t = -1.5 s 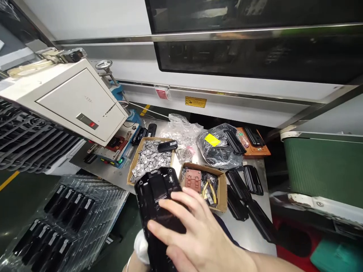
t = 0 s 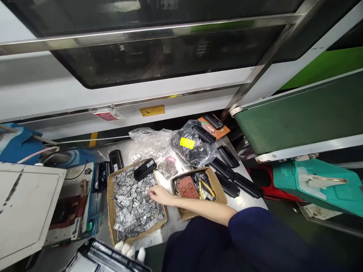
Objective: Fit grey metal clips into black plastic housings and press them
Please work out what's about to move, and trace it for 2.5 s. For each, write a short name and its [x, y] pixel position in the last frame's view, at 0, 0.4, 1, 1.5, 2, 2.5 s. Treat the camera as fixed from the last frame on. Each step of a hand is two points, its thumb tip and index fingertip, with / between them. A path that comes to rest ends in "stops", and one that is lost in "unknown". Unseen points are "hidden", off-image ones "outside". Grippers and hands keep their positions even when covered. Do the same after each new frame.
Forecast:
black plastic housing: hidden [170, 223] [240, 248] [231, 228] [231, 220] [221, 214]
grey metal clip: hidden [219, 213] [296, 253] [270, 239] [252, 230] [238, 224]
right hand: [152, 196]/[149, 197] [232, 225]/[217, 206] outside/[288, 246] [246, 257]/[235, 248] [237, 255]/[233, 245] [246, 229]/[235, 218]

